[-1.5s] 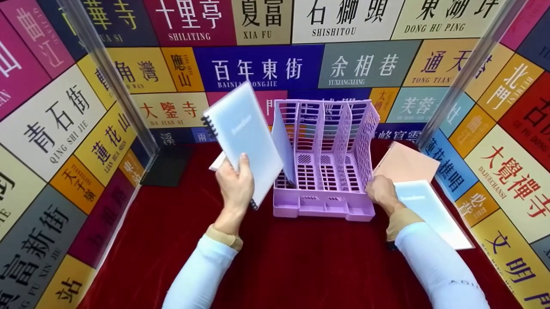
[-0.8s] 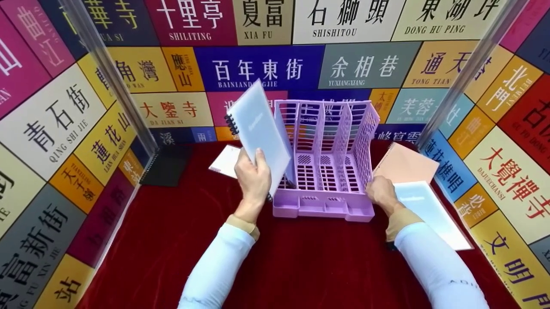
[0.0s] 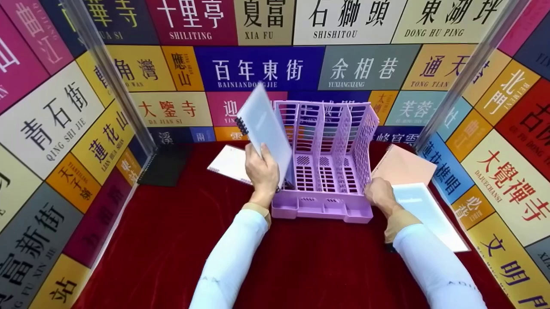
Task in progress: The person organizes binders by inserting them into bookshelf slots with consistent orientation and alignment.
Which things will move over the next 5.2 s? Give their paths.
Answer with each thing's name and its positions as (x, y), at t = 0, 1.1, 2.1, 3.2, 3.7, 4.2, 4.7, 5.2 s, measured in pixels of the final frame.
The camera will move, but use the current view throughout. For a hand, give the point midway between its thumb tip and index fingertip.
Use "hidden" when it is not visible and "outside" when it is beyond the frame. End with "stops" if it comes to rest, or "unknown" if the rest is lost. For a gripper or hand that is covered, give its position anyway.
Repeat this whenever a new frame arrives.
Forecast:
light blue spiral notebook: (264, 133) (270, 136) (270, 130) (278, 138) (281, 140) stops
left hand: (267, 138) (270, 138) (279, 152) (284, 155) (287, 160) (285, 163) (284, 166) (276, 166)

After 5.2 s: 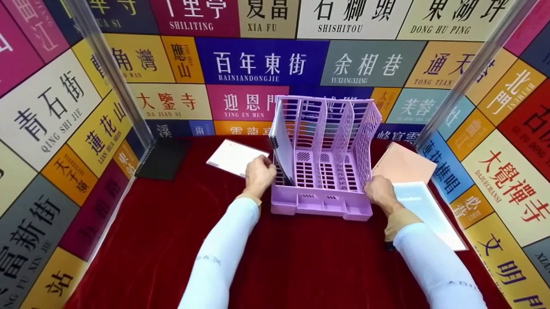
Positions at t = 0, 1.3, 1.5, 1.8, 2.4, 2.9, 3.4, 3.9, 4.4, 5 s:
pale pink-white spiral notebook: (236, 159) (237, 159) (237, 159) (238, 159) (237, 164) (235, 172) (232, 179) stops
left hand: (277, 161) (254, 177) (254, 179) (254, 179) (248, 182) (239, 186) (226, 186) (224, 190) (225, 189) (229, 175)

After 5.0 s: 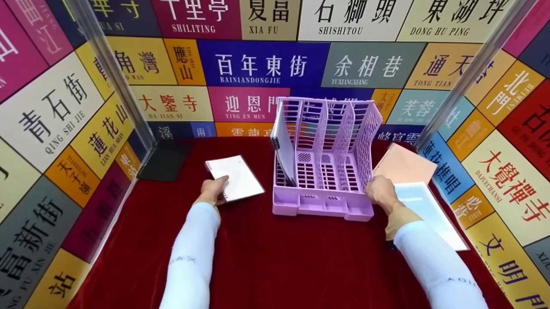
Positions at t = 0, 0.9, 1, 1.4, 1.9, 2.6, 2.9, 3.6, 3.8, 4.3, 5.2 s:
pale pink-white spiral notebook: (235, 179) (240, 174) (241, 173) (240, 169) (243, 164) (248, 150) (250, 146) (265, 145) (274, 145) (291, 145) (302, 138)
left hand: (231, 176) (239, 173) (238, 171) (239, 167) (247, 165) (258, 158) (261, 157) (277, 159) (285, 161) (302, 163) (309, 152)

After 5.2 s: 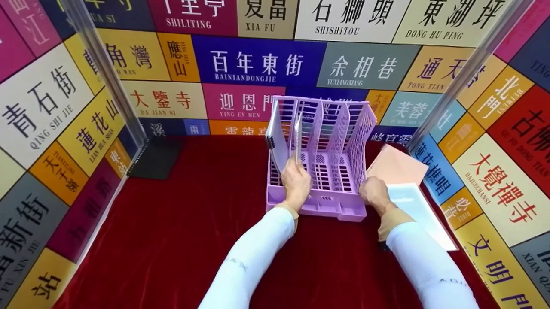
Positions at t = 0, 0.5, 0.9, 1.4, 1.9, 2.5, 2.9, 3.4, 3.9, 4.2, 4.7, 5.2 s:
pale pink-white spiral notebook: (297, 137) (296, 135) (296, 135) (295, 133) (298, 137) (305, 142) (300, 141) (300, 142) (298, 143) (298, 144) (300, 150) (300, 150)
left hand: (304, 152) (301, 147) (302, 144) (302, 142) (306, 145) (317, 168) (313, 166) (313, 166) (314, 164) (312, 164) (308, 168) (282, 176)

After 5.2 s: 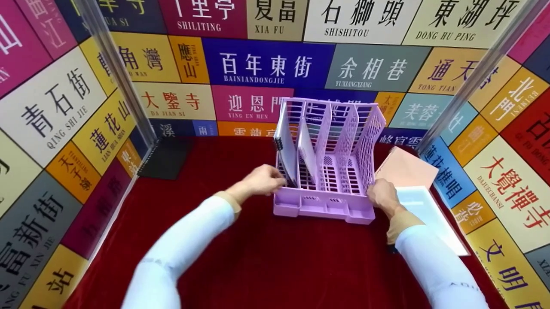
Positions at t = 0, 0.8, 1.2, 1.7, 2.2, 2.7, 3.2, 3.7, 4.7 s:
left hand: (290, 178) (214, 168) (185, 166) (177, 171) (177, 167) (179, 171) (181, 173) (182, 173) (177, 168)

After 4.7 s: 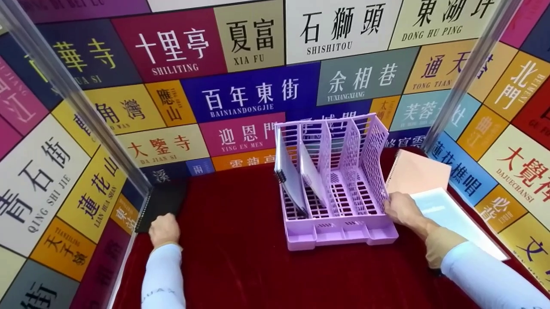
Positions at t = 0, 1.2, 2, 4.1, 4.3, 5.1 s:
black spiral notebook: (161, 206) (167, 230) (170, 229) (170, 223) (173, 221) (196, 209)
left hand: (177, 218) (191, 238) (175, 230) (171, 218) (173, 215) (203, 207)

